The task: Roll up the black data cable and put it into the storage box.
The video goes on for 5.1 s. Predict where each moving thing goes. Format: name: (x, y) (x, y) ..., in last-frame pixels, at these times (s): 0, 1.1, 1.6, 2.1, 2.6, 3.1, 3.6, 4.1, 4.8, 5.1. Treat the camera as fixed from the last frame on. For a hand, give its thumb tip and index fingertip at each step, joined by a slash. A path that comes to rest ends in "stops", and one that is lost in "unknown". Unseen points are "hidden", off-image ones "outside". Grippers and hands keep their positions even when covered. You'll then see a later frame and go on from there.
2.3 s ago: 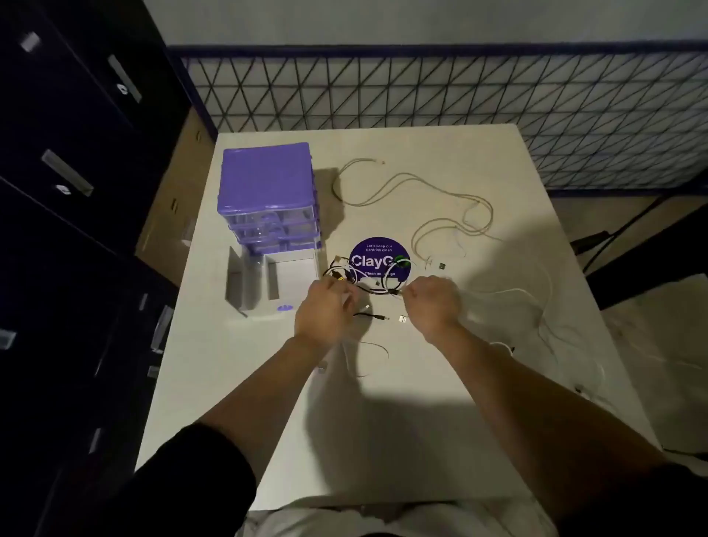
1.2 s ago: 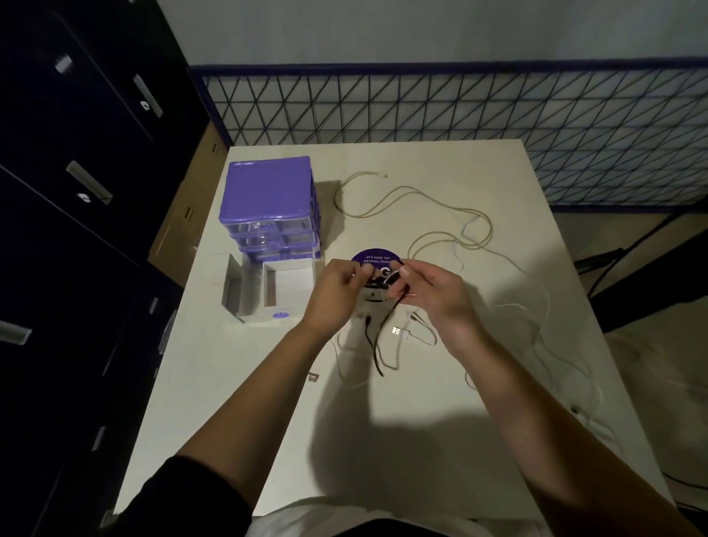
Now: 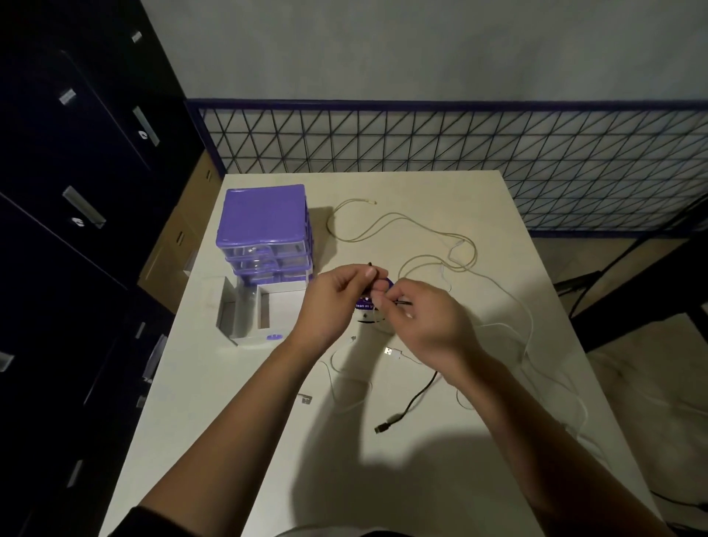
black data cable: (400, 321) (373, 299) (363, 296) (384, 302) (365, 307) (374, 311) stops
left hand: (369, 270)/(384, 274) (351, 271)/(374, 269) (351, 263)/(364, 257) (374, 285)/(373, 317) (363, 276)/(360, 306) (366, 290)/(368, 297) (366, 287)/(370, 291) (376, 292)/(374, 277) (366, 297)/(373, 299) (362, 292)/(367, 290)
right hand: (379, 295)/(385, 301) (391, 303)/(378, 284) (375, 313)/(374, 318) (377, 302)/(392, 303) (383, 296)/(379, 315) (389, 297)/(381, 315) (394, 290)/(385, 309) (395, 286)/(383, 306) (390, 285)/(384, 310) (390, 290)/(376, 300)

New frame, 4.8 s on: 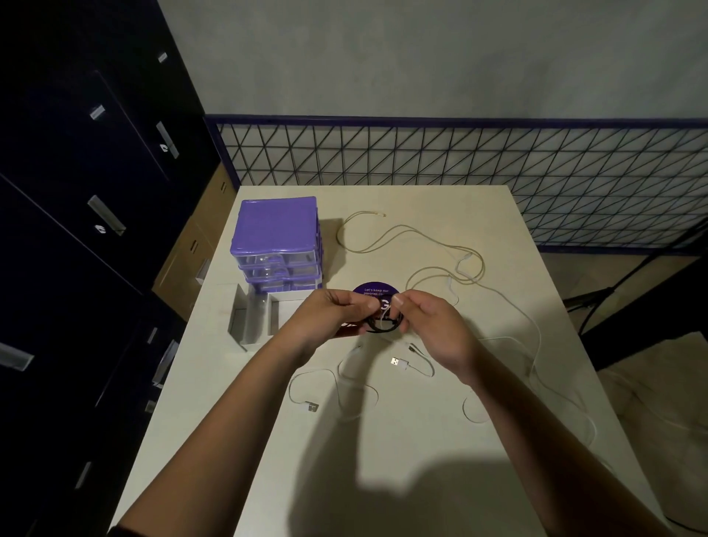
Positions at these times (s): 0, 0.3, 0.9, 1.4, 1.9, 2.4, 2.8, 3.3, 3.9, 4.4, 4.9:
black data cable: (382, 316) (380, 314) (380, 300) (383, 299) (387, 293) (369, 271) (376, 273) (382, 276) (382, 294) (382, 298) (385, 293)
left hand: (375, 305)/(381, 308) (370, 301)/(375, 299) (364, 294)/(369, 293) (369, 291)/(373, 290) (370, 288)/(375, 286) (353, 261)/(355, 258) (360, 261)/(363, 259) (366, 277)/(370, 272) (377, 279)/(379, 273) (373, 286)/(379, 275) (374, 286)/(382, 274)
right hand: (398, 295)/(392, 318) (398, 300)/(384, 309) (413, 318)/(413, 336) (415, 289)/(399, 291) (391, 301)/(379, 294) (386, 354)/(378, 336) (365, 320)/(365, 312) (402, 283)/(392, 286) (393, 292)/(384, 285) (410, 276)/(404, 270) (407, 282)/(405, 279)

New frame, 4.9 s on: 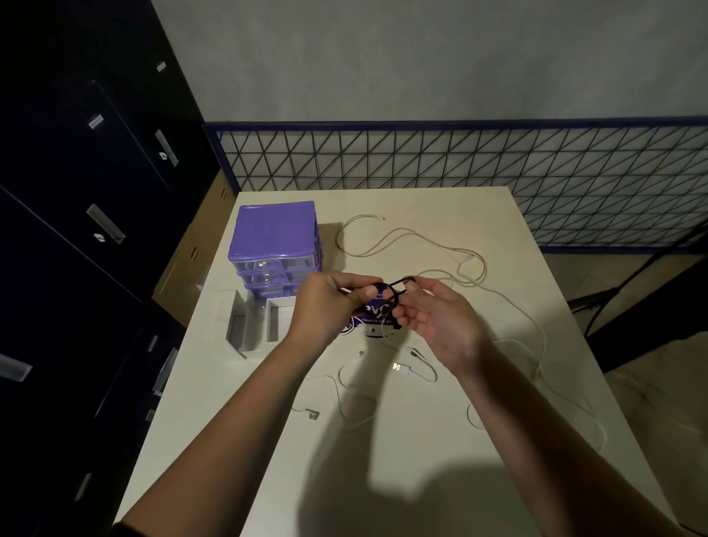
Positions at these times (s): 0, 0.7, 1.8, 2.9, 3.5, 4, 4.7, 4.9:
black data cable: (384, 297) (373, 285) (384, 310) (381, 302) (380, 303) (375, 295) (373, 311) (368, 318)
left hand: (372, 290)/(381, 278) (358, 275)/(364, 265) (382, 287)/(383, 300) (376, 290)/(379, 283) (374, 290)/(376, 283) (367, 279)/(369, 275) (359, 301)/(359, 294) (360, 311)/(365, 305)
right hand: (406, 285)/(404, 283) (381, 328)/(384, 290) (405, 313)/(389, 296) (381, 312)/(385, 304) (380, 323)/(381, 308) (380, 309)/(376, 294) (389, 316)/(386, 302) (381, 314)/(380, 305)

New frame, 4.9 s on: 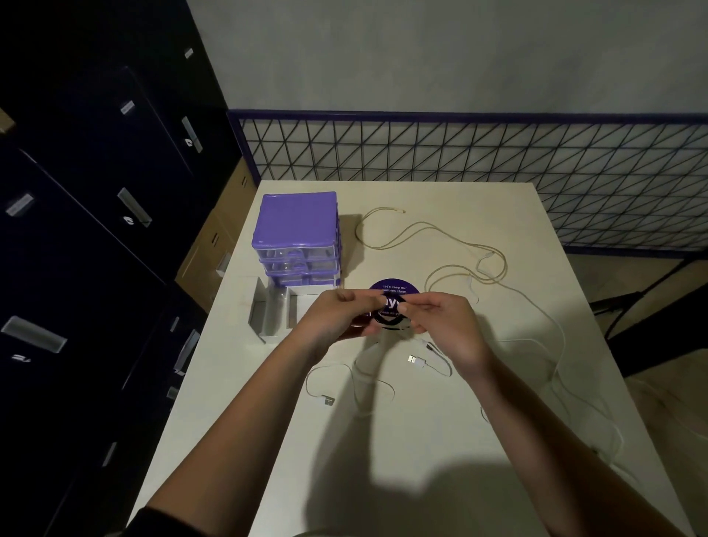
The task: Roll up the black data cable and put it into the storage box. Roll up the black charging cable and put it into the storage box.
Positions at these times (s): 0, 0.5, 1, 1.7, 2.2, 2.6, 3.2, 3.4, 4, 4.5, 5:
black data cable: (388, 310) (335, 305) (312, 302) (304, 303) stops
black charging cable: (359, 317) (359, 317) (359, 317) (359, 317) (359, 317) (359, 317) (359, 317) (358, 323) (365, 339) (379, 351) (404, 358)
short white cable: hidden hidden hidden hidden hidden hidden (351, 306) (351, 306) (364, 327) (371, 343) (369, 341)
left hand: (381, 303)/(386, 297) (324, 302)/(323, 295) (294, 311)/(290, 302) (294, 322)/(281, 311) (290, 323)/(279, 318) (282, 324)/(280, 320) (322, 376)/(317, 365) (324, 382)/(323, 366) (327, 386)/(334, 380) (369, 339)/(364, 335) (366, 342)/(366, 342)
right hand: (402, 306)/(400, 298) (349, 304)/(347, 296) (320, 293)/(318, 290) (314, 299)/(317, 300) (317, 304)/(319, 305) (340, 289)/(337, 292) (364, 323)/(361, 314) (366, 319)/(371, 320) (373, 346)/(376, 346) (395, 346)/(390, 348) (418, 333)/(410, 337)

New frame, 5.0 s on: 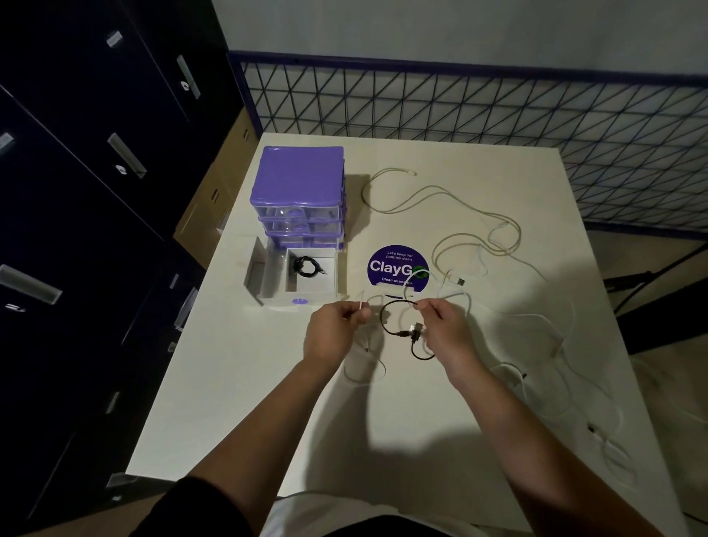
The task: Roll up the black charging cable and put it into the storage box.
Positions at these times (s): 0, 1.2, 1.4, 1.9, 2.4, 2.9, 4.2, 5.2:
black charging cable: (405, 327) (388, 321) (393, 314) (379, 313) (404, 325) (378, 296) (386, 307) (395, 309)
short white cable: (371, 309) (367, 339) stops
left hand: (368, 309)/(368, 309) (367, 282)/(380, 289) (367, 273)/(375, 295) (387, 281)/(384, 304) (383, 281)/(393, 306) (363, 265)/(380, 261) (377, 293)/(386, 309) (374, 306)/(388, 303)
right hand: (423, 303)/(414, 306) (396, 339)/(392, 323) (423, 327)/(405, 308) (370, 327)/(371, 331) (404, 288)/(398, 295) (377, 307)/(382, 314) (416, 312)/(390, 297) (409, 297)/(408, 308)

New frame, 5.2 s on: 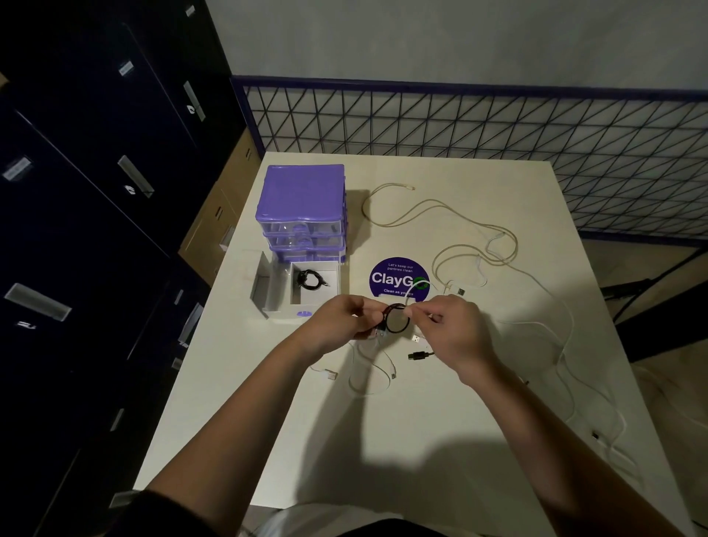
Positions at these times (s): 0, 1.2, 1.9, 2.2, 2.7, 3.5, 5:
black charging cable: (397, 319) (401, 310) (388, 299) (387, 306) (388, 303) (385, 294) (393, 302)
left hand: (377, 316)/(391, 313) (393, 302)/(398, 297) (372, 290)/(379, 287) (378, 300)/(387, 294) (381, 298)/(388, 295) (367, 276)/(372, 271) (385, 299)/(389, 299)
right hand: (411, 307)/(410, 317) (414, 297)/(404, 306) (408, 321)/(405, 314) (412, 296)/(409, 290) (399, 293)/(382, 293) (397, 343)/(395, 331) (402, 291)/(394, 285)

